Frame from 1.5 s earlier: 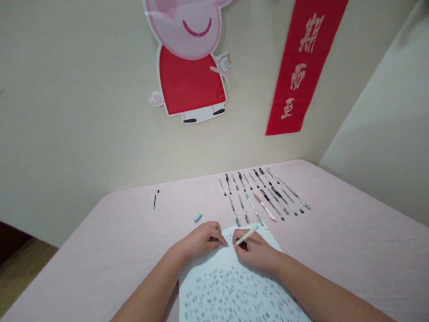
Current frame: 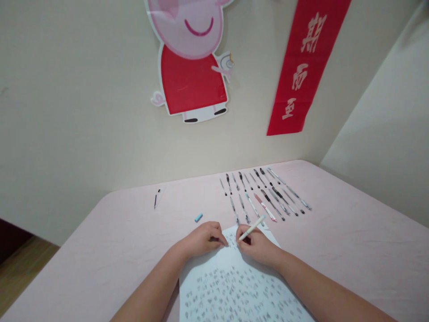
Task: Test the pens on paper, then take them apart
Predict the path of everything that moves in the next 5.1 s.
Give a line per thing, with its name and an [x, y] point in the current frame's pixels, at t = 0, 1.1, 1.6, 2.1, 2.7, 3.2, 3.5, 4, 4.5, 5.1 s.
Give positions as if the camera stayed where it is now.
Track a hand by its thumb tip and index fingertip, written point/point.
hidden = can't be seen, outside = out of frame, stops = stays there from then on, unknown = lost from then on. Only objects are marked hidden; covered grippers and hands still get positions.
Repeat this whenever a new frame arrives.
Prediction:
white pen: [251, 229] [256, 231] [250, 242] [244, 244] [244, 247] [231, 233] [219, 232] [217, 228] [215, 196] [215, 185]
light blue pen cap: [198, 217] [204, 213] [212, 218] [217, 221] [220, 225] [212, 215] [207, 213] [207, 213] [212, 186] [212, 178]
left hand: [223, 247]/[229, 247] [205, 215]/[210, 212] [214, 211]/[211, 214] [218, 215]/[215, 217] [221, 220]/[215, 223] [212, 211]/[208, 213] [207, 208]/[205, 209] [206, 207]/[203, 206] [209, 209]/[205, 207] [209, 212]/[207, 209]
right hand: [242, 245]/[239, 245] [240, 232]/[239, 232] [245, 243]/[234, 232] [240, 247]/[229, 240] [239, 248]/[226, 240] [238, 245]/[227, 236] [236, 247]/[226, 242] [230, 252]/[221, 246] [219, 207]/[218, 209] [218, 198]/[216, 199]

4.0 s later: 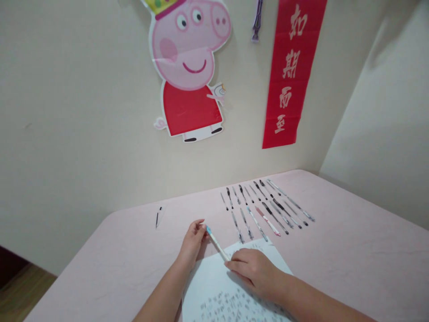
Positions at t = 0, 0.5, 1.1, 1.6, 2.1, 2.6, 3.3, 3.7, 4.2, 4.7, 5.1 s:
white pen: [219, 247] [217, 211] [216, 200] stops
light blue pen cap: [209, 231] [213, 202] [213, 193] stops
black ink refill: [157, 219] [157, 219] [157, 219] [157, 219] [157, 219] hidden hidden hidden hidden [197, 229] [194, 233]
clear pen barrel: hidden hidden hidden hidden hidden hidden [189, 211] [207, 224] [212, 227] [209, 229] [209, 229]
small black pen end plug: [161, 208] [161, 208] [161, 208] [161, 208] [161, 208] hidden hidden hidden hidden [204, 224] [202, 217]
left hand: [208, 225]/[205, 223] [211, 226]/[207, 224] [212, 229]/[209, 226] [212, 231]/[211, 232] [210, 232]/[211, 231] [169, 214]/[164, 207] [183, 220]/[190, 214] [201, 230]/[207, 232] [203, 233]/[210, 226] [192, 237]/[200, 229] [185, 237]/[191, 237]
right hand: [234, 272]/[224, 267] [221, 224]/[221, 226] [220, 214]/[218, 215] [217, 246]/[214, 241] [216, 248]/[216, 252] stops

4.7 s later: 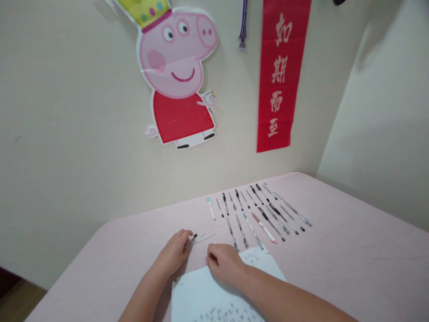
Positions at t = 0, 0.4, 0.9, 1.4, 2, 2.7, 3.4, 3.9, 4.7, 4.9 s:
black ink refill: [190, 239] [186, 243] [206, 245] [211, 244] [218, 227] [207, 237] [214, 242] [214, 242] hidden hidden
clear pen barrel: [204, 238] [204, 238] [205, 237] [207, 236] [200, 231] [206, 237] [214, 242] [214, 242] [208, 242] [206, 241]
small black pen end plug: [195, 235] [192, 227] [192, 227] [192, 227] [192, 227] [192, 227] [191, 231] [190, 233] [198, 238] [210, 241]
left hand: [185, 247]/[194, 239] [178, 248]/[184, 248] [198, 251]/[201, 249] [196, 244]/[204, 240] [188, 244]/[199, 235] [196, 244]/[206, 241] [188, 239]/[196, 225] [189, 236]/[196, 232] [207, 244]/[206, 232] [204, 239]/[204, 233]
right hand: [210, 258]/[210, 262] [210, 259]/[210, 262] [210, 236]/[207, 238] [223, 230]/[217, 239] [230, 226]/[224, 228] [213, 236]/[207, 234] [209, 243]/[203, 234] [210, 243]/[204, 235] [209, 247]/[202, 243] [211, 244]/[205, 242]

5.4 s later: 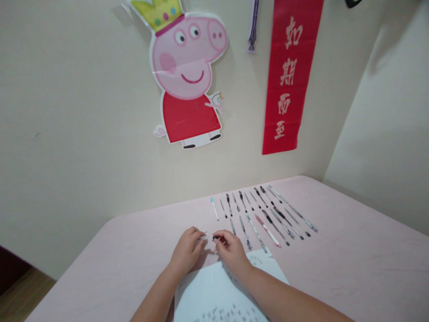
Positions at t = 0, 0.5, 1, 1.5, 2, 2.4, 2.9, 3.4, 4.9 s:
right hand: [216, 241]/[212, 238] [215, 242]/[211, 240] [215, 243]/[210, 241] [213, 241]/[212, 247] [215, 239]/[215, 247] [216, 236]/[217, 251] stops

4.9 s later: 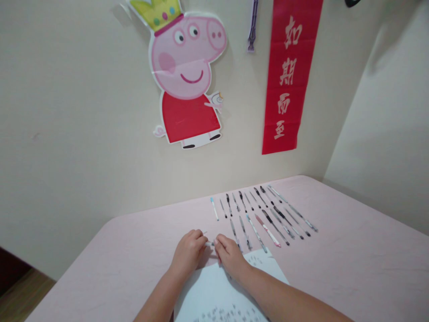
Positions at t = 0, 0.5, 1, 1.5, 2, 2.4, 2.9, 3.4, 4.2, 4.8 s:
black ink refill: hidden hidden hidden [209, 231] [223, 244] [235, 238] [262, 276] [257, 270] stops
clear pen barrel: [208, 243] [208, 243] [211, 241] [211, 231] [223, 244] [235, 238] [262, 276] [257, 270] stops
small black pen end plug: [214, 243] [214, 243] [217, 242] [225, 235] [235, 246] [250, 249] [282, 273] [269, 259] [268, 264] [269, 263]
left hand: [202, 245]/[206, 248] [202, 244]/[208, 245] [205, 243]/[209, 241] [197, 237]/[198, 226] [212, 245]/[217, 242] [219, 255]/[215, 246] [217, 255]/[215, 253] [217, 254]/[215, 253] [233, 287]/[240, 292] [234, 288]/[239, 292]
right hand: [214, 240]/[218, 252] [214, 240]/[217, 254] [213, 245]/[206, 240] [219, 235]/[214, 229] [214, 242]/[208, 233] [227, 235]/[221, 230] [244, 279]/[243, 282] [251, 287]/[247, 288] stops

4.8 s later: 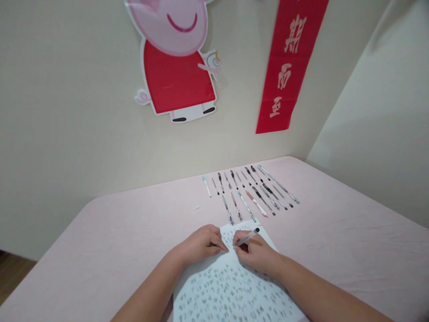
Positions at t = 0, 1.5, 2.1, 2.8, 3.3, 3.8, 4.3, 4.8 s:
black ink refill: [246, 238] [251, 231] [252, 228] [250, 236] [238, 242] [234, 244] [227, 234] [227, 232]
clear pen barrel: [246, 238] [251, 231] [252, 228] [250, 236] [238, 242] [234, 244] [229, 235] [228, 233]
small black pen end plug: [257, 230] [267, 226] [267, 220] [267, 247] [255, 259] [251, 260] hidden hidden
clear pen cap: [196, 208] [196, 208] [200, 210] [205, 213] [208, 218] [216, 221] [217, 222] [219, 224]
left hand: [226, 252]/[231, 255] [204, 220]/[207, 224] [200, 215]/[204, 212] [206, 214]/[206, 211] [210, 211]/[207, 211] [216, 214]/[212, 218] [216, 216]/[212, 220] [218, 217]/[215, 220]
right hand: [240, 250]/[236, 252] [240, 241]/[236, 241] [238, 234]/[237, 237] [242, 233]/[231, 227] [240, 256]/[227, 238] [239, 259]/[223, 239] [238, 251]/[223, 236] [242, 247]/[227, 243]

